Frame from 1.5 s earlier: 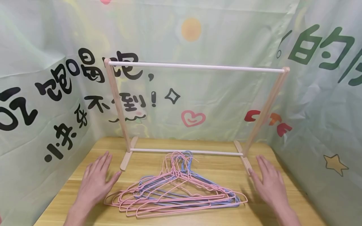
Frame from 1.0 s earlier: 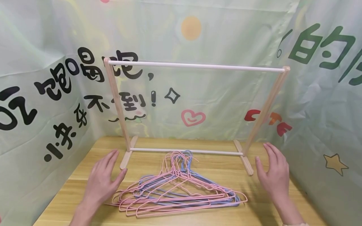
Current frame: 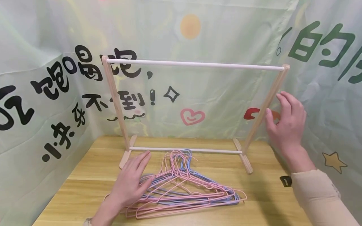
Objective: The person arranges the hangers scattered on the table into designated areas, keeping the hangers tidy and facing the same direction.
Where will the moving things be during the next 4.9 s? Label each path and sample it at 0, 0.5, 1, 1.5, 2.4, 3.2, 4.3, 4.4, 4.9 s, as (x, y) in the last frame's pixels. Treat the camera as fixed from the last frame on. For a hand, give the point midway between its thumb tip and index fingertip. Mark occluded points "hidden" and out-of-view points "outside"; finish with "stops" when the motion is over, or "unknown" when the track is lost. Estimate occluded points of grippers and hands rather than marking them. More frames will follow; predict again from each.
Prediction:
pink wire hanger: (186, 191) (186, 191) (186, 191) (186, 191) (186, 191) (186, 192) (183, 180) (181, 176) (169, 155)
left hand: (155, 167) (168, 175) (175, 184) (180, 198) (179, 204) (178, 203) (169, 186) (167, 183) (153, 168)
right hand: (279, 102) (283, 85) (284, 83) (281, 87) stops

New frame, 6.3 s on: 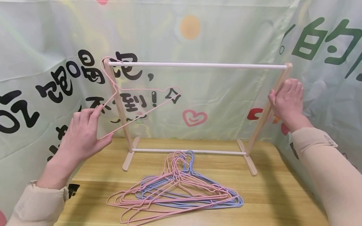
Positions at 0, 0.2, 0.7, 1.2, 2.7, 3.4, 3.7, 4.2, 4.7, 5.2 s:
left hand: (108, 120) (107, 115) (106, 112) (107, 112) (102, 113) (106, 120) (115, 129) (134, 145) (151, 163) (167, 184)

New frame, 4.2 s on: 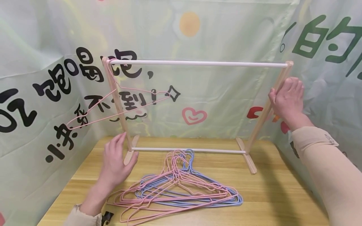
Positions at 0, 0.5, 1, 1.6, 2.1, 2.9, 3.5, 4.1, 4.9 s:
pink wire hanger: (179, 193) (179, 193) (179, 193) (179, 193) (180, 193) (180, 191) (180, 187) (173, 171) (145, 132)
left hand: (133, 144) (151, 162) (167, 183) (171, 201) (172, 203) (170, 200) (169, 196) (159, 180) (131, 149)

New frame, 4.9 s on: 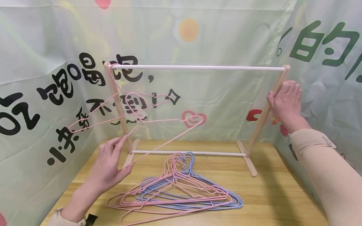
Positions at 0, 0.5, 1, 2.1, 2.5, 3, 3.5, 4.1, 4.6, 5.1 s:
pink wire hanger: (145, 134) (129, 116) (124, 101) (122, 102) (122, 104) (121, 107) stops
left hand: (131, 151) (117, 132) (111, 115) (110, 110) (112, 112) (110, 113) (109, 112) (107, 115) (110, 124) (131, 146)

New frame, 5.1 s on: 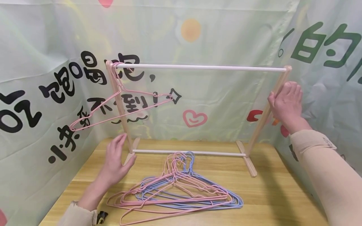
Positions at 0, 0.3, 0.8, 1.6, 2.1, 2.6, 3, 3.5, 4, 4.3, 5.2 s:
pink wire hanger: (176, 195) (176, 195) (176, 195) (176, 195) (176, 195) (175, 192) (172, 182) (158, 154) (144, 126) (134, 110) (126, 104)
left hand: (133, 146) (147, 160) (164, 189) (166, 204) (166, 203) (163, 198) (159, 188) (145, 164) (133, 138) (126, 122) (120, 110)

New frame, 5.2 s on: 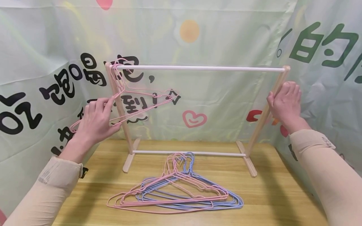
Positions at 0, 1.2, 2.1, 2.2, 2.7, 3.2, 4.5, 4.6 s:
left hand: (119, 111) (112, 112) (121, 128) (125, 133) (146, 159) (162, 183) (165, 192) (165, 194)

